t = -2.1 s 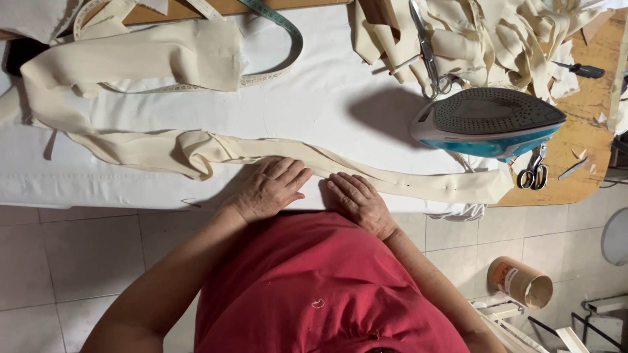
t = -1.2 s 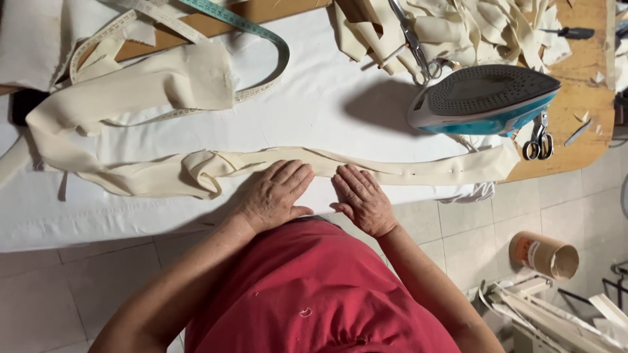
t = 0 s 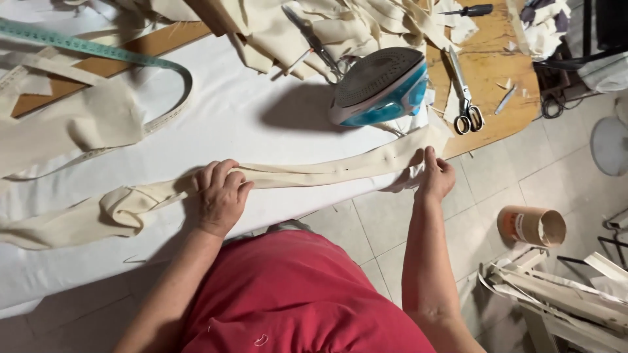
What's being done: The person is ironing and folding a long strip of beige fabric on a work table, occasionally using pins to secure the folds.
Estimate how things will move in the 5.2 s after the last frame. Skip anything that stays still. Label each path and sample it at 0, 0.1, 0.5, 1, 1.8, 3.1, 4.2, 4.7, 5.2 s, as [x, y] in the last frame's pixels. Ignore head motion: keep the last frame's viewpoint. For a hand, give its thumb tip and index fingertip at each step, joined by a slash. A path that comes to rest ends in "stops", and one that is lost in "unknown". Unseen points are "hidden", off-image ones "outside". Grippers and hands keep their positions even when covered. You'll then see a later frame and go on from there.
left hand: [252, 181]/[239, 182] [252, 181]/[240, 182] [253, 182]/[243, 184] [254, 181]/[244, 183] [260, 186]/[264, 180] [268, 193]/[277, 186] stops
right hand: [429, 148]/[438, 160] [428, 145]/[437, 158] [439, 141]/[441, 151] [321, 165]/[322, 160] [302, 175]/[295, 171] [295, 174]/[292, 172] [329, 196]/[312, 184] [343, 187]/[348, 166] [379, 154]/[388, 147]

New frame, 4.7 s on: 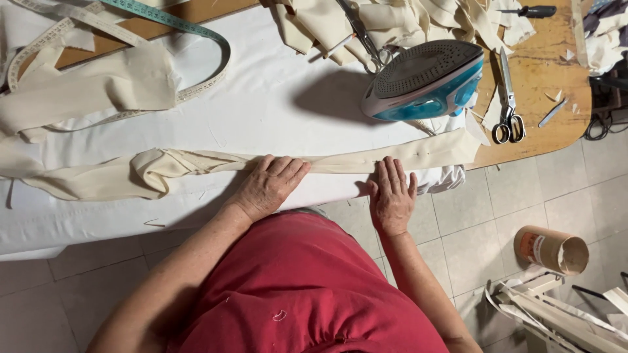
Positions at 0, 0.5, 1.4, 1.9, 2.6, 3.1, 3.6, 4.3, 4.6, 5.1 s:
long beige fabric strip: [186, 162] [187, 162] [184, 164] [185, 166] [176, 162] [175, 164] [175, 164] [168, 158] [165, 161] [170, 167]
blue and white steam iron: [425, 82] [425, 82] [606, 111] [368, 216] [314, 170] [298, 171] [305, 174] [300, 199] [339, 219] [568, 277]
left hand: [293, 177]/[304, 167] [293, 176]/[304, 167] [287, 179]/[306, 166] [291, 180]/[297, 174] [250, 168]/[250, 169] [249, 172]/[253, 167] [245, 172]/[251, 165] [233, 164]/[247, 156] [233, 166]/[248, 156] [237, 176]/[254, 163]
right hand: [368, 182]/[377, 161] [410, 152]/[420, 147] [614, 138]/[623, 141] [373, 218]/[405, 191] [318, 159]/[338, 153] [302, 162]/[324, 151] [311, 165]/[335, 159] [310, 202]/[333, 188] [355, 214]/[365, 219] [587, 290]/[609, 272]

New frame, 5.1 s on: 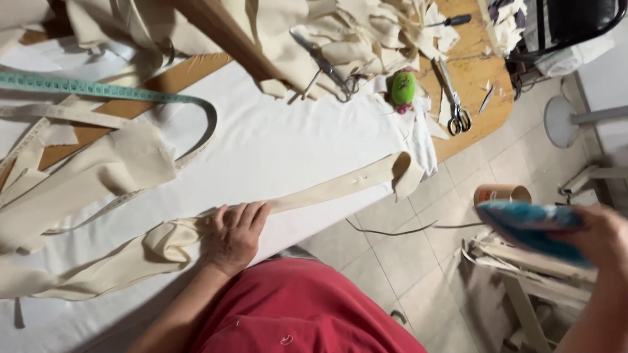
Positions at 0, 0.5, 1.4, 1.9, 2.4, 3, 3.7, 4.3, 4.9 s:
long beige fabric strip: [188, 231] [197, 232] [205, 230] [210, 232] [203, 227] [235, 207] [225, 217] [214, 217] [211, 216]
blue and white steam iron: [535, 228] [402, 86] [322, 114] stops
left hand: [253, 221]/[266, 204] [260, 220]/[273, 208] [265, 216]/[277, 205] [264, 218]/[278, 207] [264, 216]/[277, 206] [309, 209]/[318, 200] [297, 197]/[291, 199] [289, 193]/[285, 196] [283, 188]/[279, 190]
right hand: [549, 234]/[560, 215] [410, 103]/[424, 79] [431, 179]/[443, 167] [440, 166]/[445, 160] [421, 154]/[424, 155] [457, 129]/[459, 124] [323, 195]/[317, 186] [308, 188]/[307, 178] [311, 182]/[310, 177]

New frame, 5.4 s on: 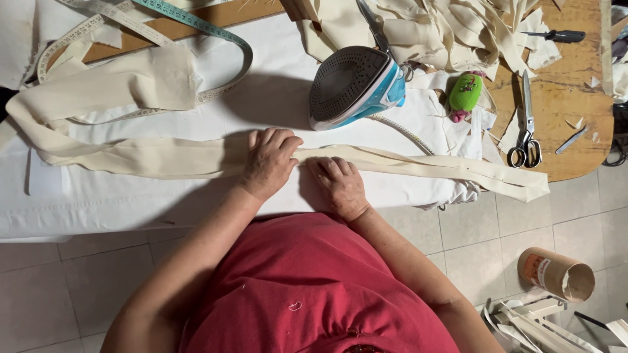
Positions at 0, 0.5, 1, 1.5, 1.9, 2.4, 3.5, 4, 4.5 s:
long beige fabric strip: [214, 157] [215, 158] [216, 158] [217, 158] [218, 160] [218, 160] [221, 156] [230, 156] [224, 158]
left hand: [294, 162]/[299, 143] [306, 145]/[304, 141] [305, 153]/[302, 151] [304, 152]/[302, 151] [306, 157]/[304, 161] [307, 155]/[304, 162] [312, 169]/[307, 174] [314, 159]/[312, 169] [313, 159]/[311, 169]
right hand: [316, 179]/[316, 176] [316, 180]/[310, 170] [318, 177]/[308, 167] [318, 177]/[310, 168] [319, 178]/[310, 167] [327, 174]/[317, 159] [330, 175]/[322, 163] [385, 181]/[380, 172] [378, 164]/[382, 157]

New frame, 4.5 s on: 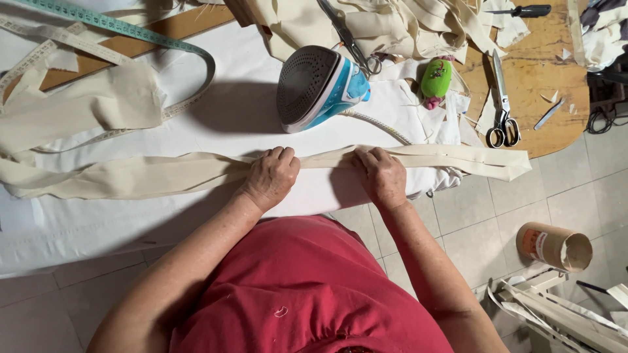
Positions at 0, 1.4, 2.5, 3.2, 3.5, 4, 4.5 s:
left hand: [288, 163]/[288, 173] [301, 161]/[302, 165] [308, 171]/[320, 164] [307, 171]/[322, 167] [307, 170]/[316, 168] [305, 168]/[313, 164] [305, 168]/[317, 162]

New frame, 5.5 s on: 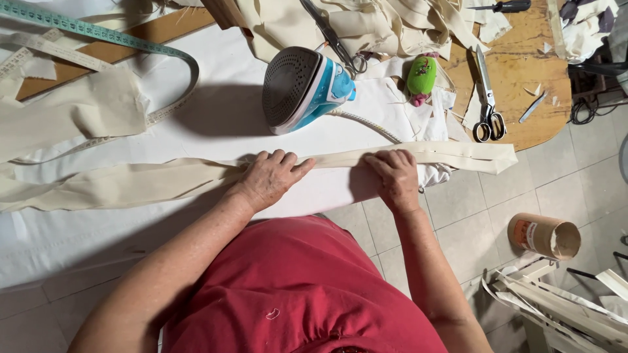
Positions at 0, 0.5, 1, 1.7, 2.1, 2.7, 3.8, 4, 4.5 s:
blue and white steam iron: [306, 89] [306, 89] [358, 81] [575, 138] [540, 264] [406, 191] [370, 207] [377, 221] [377, 188]
right hand: [374, 163]/[369, 158] [340, 129]/[359, 89] [373, 72]/[383, 61] [620, 142]/outside [541, 267]/[560, 274] [412, 182]/[434, 169] [370, 198]/[389, 186] [375, 216]/[395, 202] [377, 182]/[394, 168]

